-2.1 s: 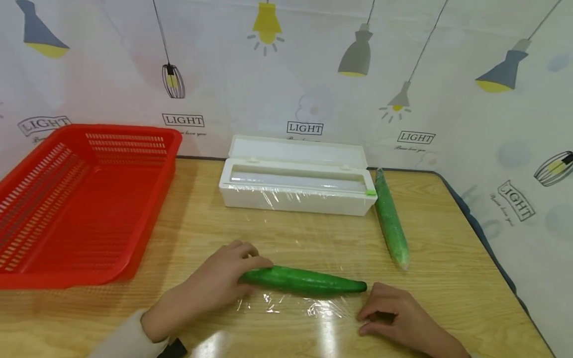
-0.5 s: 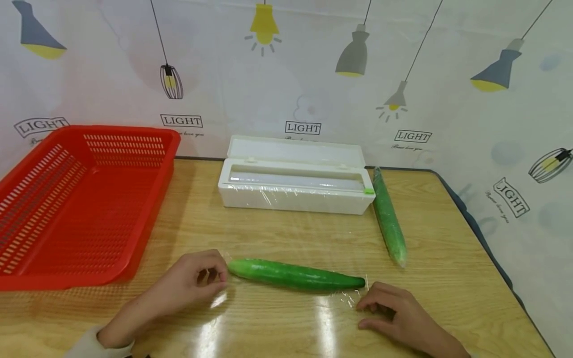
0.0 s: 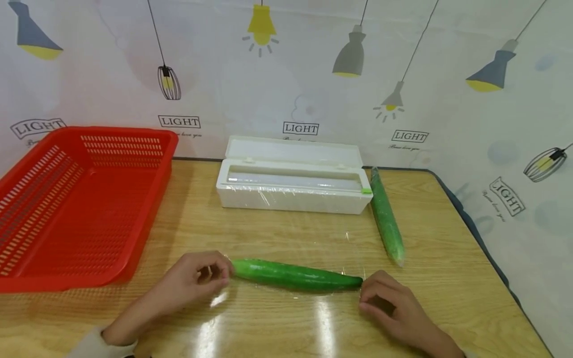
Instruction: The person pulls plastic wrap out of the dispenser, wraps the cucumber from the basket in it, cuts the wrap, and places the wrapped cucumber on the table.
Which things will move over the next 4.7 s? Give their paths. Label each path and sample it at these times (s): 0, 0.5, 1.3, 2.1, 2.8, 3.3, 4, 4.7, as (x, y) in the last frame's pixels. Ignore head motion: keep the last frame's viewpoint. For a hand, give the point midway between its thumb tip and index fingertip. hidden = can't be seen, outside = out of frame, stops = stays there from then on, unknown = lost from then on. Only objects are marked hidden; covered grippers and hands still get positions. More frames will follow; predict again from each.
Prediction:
green cucumber: (295, 276) (295, 276) (293, 276) (292, 274) (294, 268) (292, 265) (290, 259) (292, 252)
clear plastic wrap sheet: (295, 257) (295, 255) (293, 253) (293, 252) (294, 248) (293, 245) (292, 240) (293, 234)
left hand: (233, 276) (234, 260) (239, 256) (241, 257) (242, 255) (241, 257) (240, 254) (240, 248)
right hand: (357, 298) (357, 283) (354, 276) (352, 271) (348, 274) (350, 268) (349, 262) (350, 256)

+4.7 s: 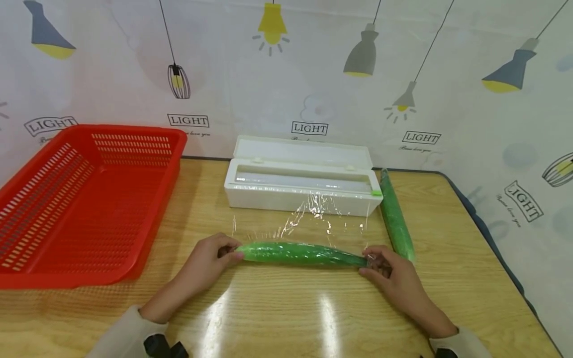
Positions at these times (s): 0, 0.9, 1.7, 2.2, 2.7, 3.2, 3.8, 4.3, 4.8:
green cucumber: (300, 254) (299, 243) (298, 239) (300, 238) (300, 233) (299, 231) (299, 227) (301, 225) (300, 222)
clear plastic wrap sheet: (301, 236) (300, 228) (299, 226) (300, 224) (300, 221) (300, 220) (300, 217) stops
left hand: (247, 249) (247, 239) (249, 234) (248, 233) (248, 226) (250, 221) (251, 218) (251, 216) (251, 213)
right hand: (359, 259) (357, 245) (356, 240) (358, 239) (356, 236) (357, 232) (356, 225) (353, 225) (352, 221)

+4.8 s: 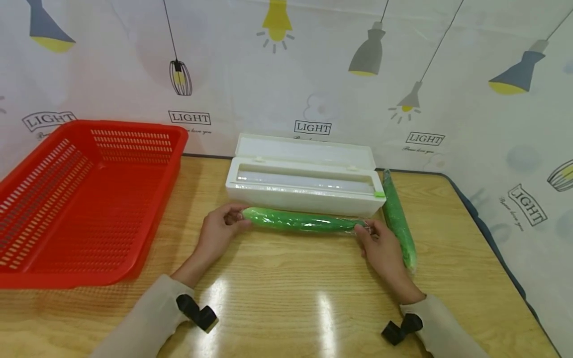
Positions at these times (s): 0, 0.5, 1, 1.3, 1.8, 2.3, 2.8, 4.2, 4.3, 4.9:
left hand: (252, 213) (253, 211) (254, 211) (254, 211) (252, 213) (252, 212) (259, 195) (374, 187) (375, 189) (377, 194)
right hand: (355, 222) (354, 222) (355, 222) (367, 211) (371, 194) stops

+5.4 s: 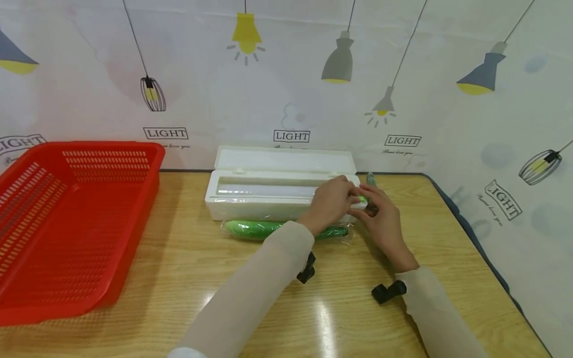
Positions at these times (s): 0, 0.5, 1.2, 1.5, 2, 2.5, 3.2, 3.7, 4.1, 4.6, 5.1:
small green slide cutter: (362, 199) (360, 198) (356, 197) (355, 197) (354, 198) (350, 199) (341, 199) (338, 198) (335, 199) (333, 197) (328, 198)
left hand: (356, 198) (353, 199) (349, 199) (348, 200) (347, 199) (344, 198) (335, 198) (333, 198) (331, 197) (328, 198) (324, 197)

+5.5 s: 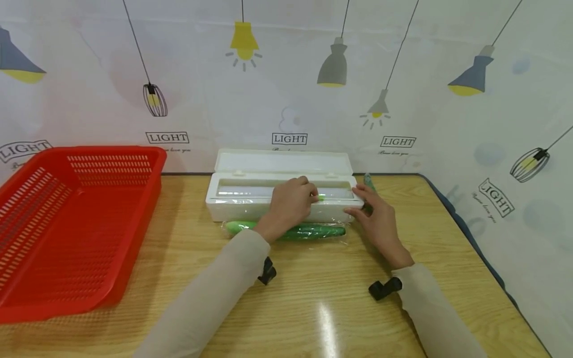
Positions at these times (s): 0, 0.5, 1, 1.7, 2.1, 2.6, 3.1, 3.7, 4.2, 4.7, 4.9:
small green slide cutter: (321, 198) (312, 197) (306, 198) (294, 197) (292, 197) (279, 197) (267, 196) (260, 196) (253, 197) (246, 196) (243, 195)
left hand: (317, 197) (309, 197) (303, 196) (293, 197) (290, 196) (277, 196) (267, 196) (259, 196) (254, 196) (246, 195) (243, 195)

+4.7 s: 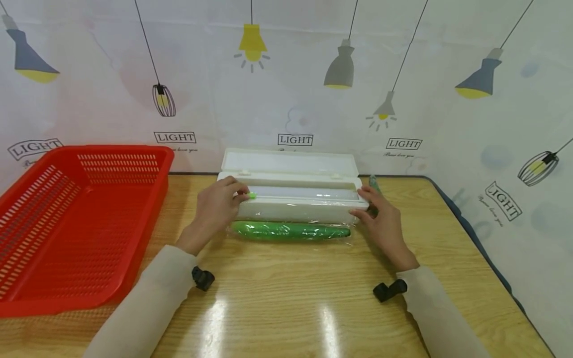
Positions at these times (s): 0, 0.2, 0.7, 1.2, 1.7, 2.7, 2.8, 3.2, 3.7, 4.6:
small green slide cutter: (252, 196) (249, 195) (241, 194) (237, 194) (233, 194) (231, 193) (230, 194) (227, 194) (221, 192) (219, 193)
left hand: (252, 195) (249, 195) (242, 194) (237, 194) (233, 193) (228, 192) (228, 192) (225, 192) (221, 190) (237, 226)

